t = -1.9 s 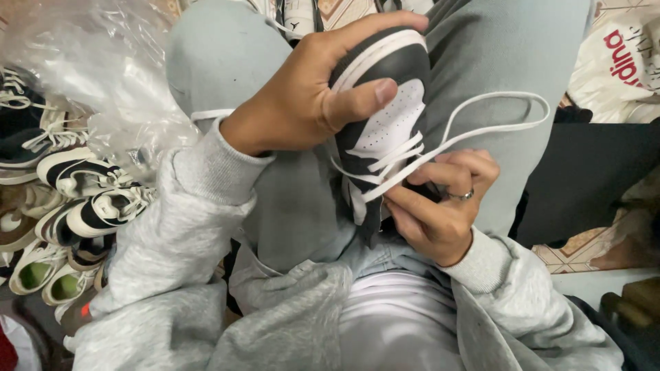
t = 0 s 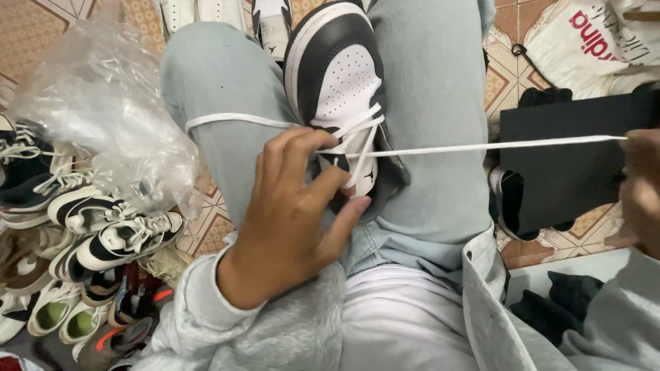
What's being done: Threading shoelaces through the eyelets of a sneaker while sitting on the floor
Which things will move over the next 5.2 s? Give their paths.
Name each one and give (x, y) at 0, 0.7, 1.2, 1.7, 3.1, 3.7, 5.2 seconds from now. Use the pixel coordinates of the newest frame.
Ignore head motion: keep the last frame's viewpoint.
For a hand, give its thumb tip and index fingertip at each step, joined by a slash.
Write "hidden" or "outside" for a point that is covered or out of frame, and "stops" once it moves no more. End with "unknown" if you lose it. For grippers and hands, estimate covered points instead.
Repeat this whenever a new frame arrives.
black and white sneaker: (342, 111) (338, 114) (341, 106) (333, 106) (325, 97) (328, 90) (334, 99)
white shoelace: (366, 146) (359, 138) (350, 128) (341, 117) (338, 124) (340, 116) (346, 112)
left hand: (361, 201)/(345, 192) (346, 164)/(324, 127) (314, 157)/(303, 133) (315, 151)/(313, 144) (356, 181)/(352, 173) (365, 184)/(358, 170) (326, 136)/(329, 126)

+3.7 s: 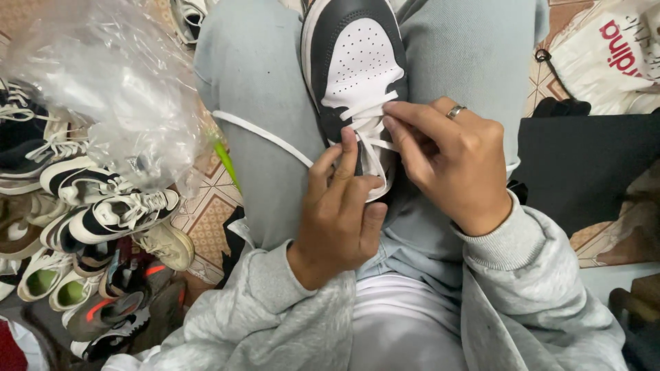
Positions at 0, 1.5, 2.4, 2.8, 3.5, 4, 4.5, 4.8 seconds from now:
black and white sneaker: (358, 95) (364, 105) (368, 119) (364, 117) (362, 116) (365, 122) (370, 124) (364, 120)
white shoelace: (368, 124) (375, 120) (375, 130) (367, 125) (368, 125) (375, 136) (381, 138) (369, 135)
left hand: (387, 200)/(379, 182) (350, 143)/(355, 134) (350, 138)/(354, 133) (345, 143)/(342, 120) (354, 160)/(370, 140) (374, 161)/(391, 152) (366, 183)/(383, 155) (365, 180)/(345, 148)
right hand: (393, 121)/(392, 106) (393, 111)/(393, 107) (411, 115)/(411, 115) (387, 127)/(404, 126) (389, 147)/(390, 143) (396, 162)/(395, 151) (410, 159)/(413, 167) (392, 162)/(398, 160)

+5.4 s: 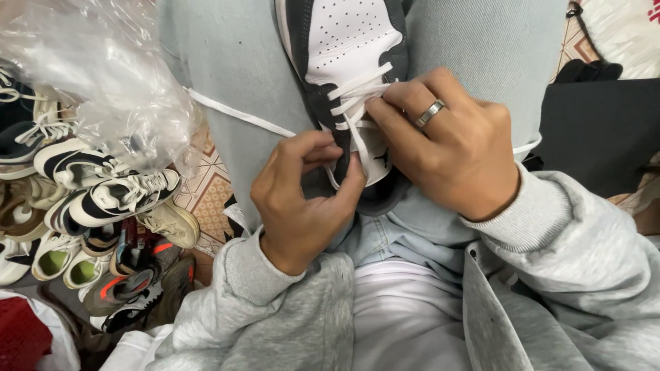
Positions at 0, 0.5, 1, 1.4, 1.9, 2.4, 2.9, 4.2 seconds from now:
left hand: (351, 158)/(326, 136) (351, 160)/(329, 146) (327, 149)/(308, 122) (324, 102)/(321, 93) (322, 98)/(331, 72) (325, 91)/(327, 80) (347, 107)/(338, 77) (329, 102)/(321, 81)
right hand: (387, 102)/(373, 91) (370, 120)/(360, 114) (374, 90)/(377, 79) (378, 84)/(382, 80) (400, 97)/(385, 91) (390, 105)/(399, 79) (384, 108)/(382, 97) (374, 106)/(378, 89)

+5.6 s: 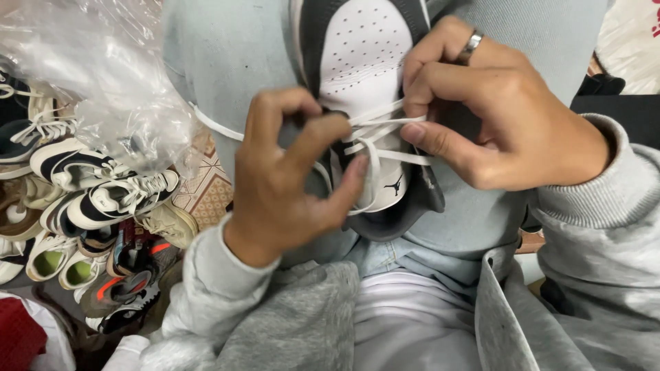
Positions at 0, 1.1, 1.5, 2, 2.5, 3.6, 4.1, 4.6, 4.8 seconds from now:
black and white sneaker: (369, 111) (328, 126) (333, 142) (353, 136) (342, 143) (336, 136) (336, 136) (362, 114) (358, 109)
white shoelace: (373, 130) (333, 131) (333, 131) (356, 131) (342, 133) (337, 145) (350, 111) (367, 111) (362, 109)
left hand: (359, 154)/(345, 127) (320, 156)/(317, 142) (300, 144)/(299, 163) (309, 119)/(299, 133) (318, 146)/(310, 136) (242, 243)/(228, 240) (76, 279)/(68, 306) (361, 156)/(352, 102) (348, 147)/(322, 99)
right hand: (407, 128)/(419, 128) (362, 136)/(366, 132) (355, 134)/(367, 131) (373, 133)/(376, 124) (369, 129)/(382, 123) (395, 129)/(389, 121) (408, 101)/(406, 99) (430, 100)/(422, 105) (432, 71)/(434, 93)

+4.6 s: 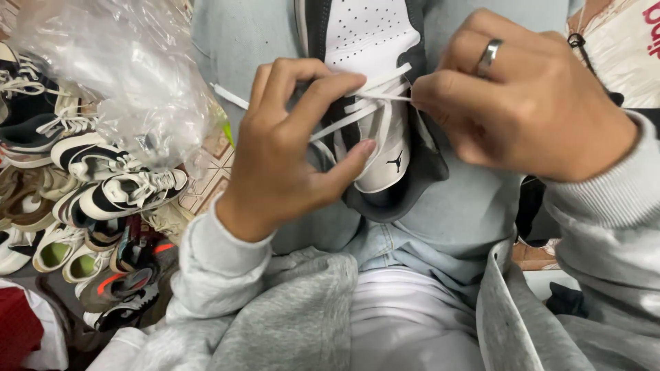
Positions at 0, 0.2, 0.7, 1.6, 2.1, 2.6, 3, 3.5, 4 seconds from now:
black and white sneaker: (371, 91) (368, 88) (362, 85) (362, 85) (362, 85) (362, 85) (362, 85) (362, 85) (358, 80)
white shoelace: (375, 98) (371, 95) (366, 89) (360, 86) (363, 84) (363, 91) (364, 96) (362, 98) (369, 99)
left hand: (369, 138)/(362, 81) (356, 129)/(334, 77) (334, 129)/(333, 123) (308, 118)/(315, 120) (281, 128)/(292, 132) (256, 176)/(259, 179) (272, 204)/(275, 211) (323, 215)/(318, 223) (362, 203)/(359, 207)
right hand: (436, 87)/(428, 91) (439, 58)/(441, 79) (420, 53)/(436, 86) (417, 44)/(437, 72) (412, 64)/(415, 58) (394, 97)/(397, 66) (389, 102)/(379, 92) (404, 113)/(408, 117) (412, 116)/(419, 122)

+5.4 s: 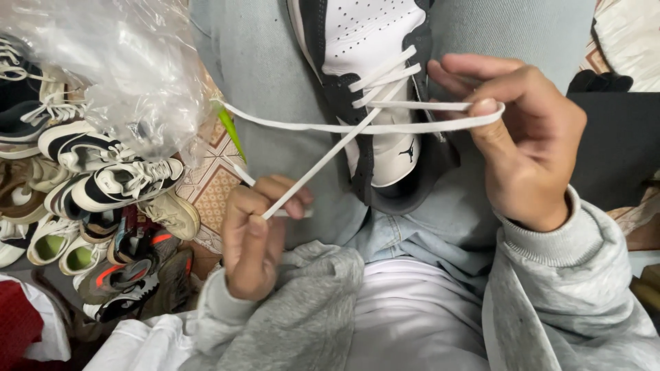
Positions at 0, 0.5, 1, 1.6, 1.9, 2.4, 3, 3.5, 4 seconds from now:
black and white sneaker: (373, 85) (373, 85) (373, 85) (373, 85) (373, 85) (373, 85) (373, 85) (373, 85) (371, 70)
white shoelace: (382, 101) (380, 98) (393, 93) (394, 97) (403, 85) (407, 82) (395, 75) (393, 74) (402, 71)
left hand: (263, 220)/(272, 221) (186, 310)/(211, 318) outside (277, 210)/(265, 190) (320, 160)/(317, 169) (319, 130)/(329, 113) (332, 119)/(327, 106) (325, 114)/(325, 105) (351, 111)/(340, 108)
right hand: (472, 106)/(469, 108) (652, 170)/(631, 153) unknown

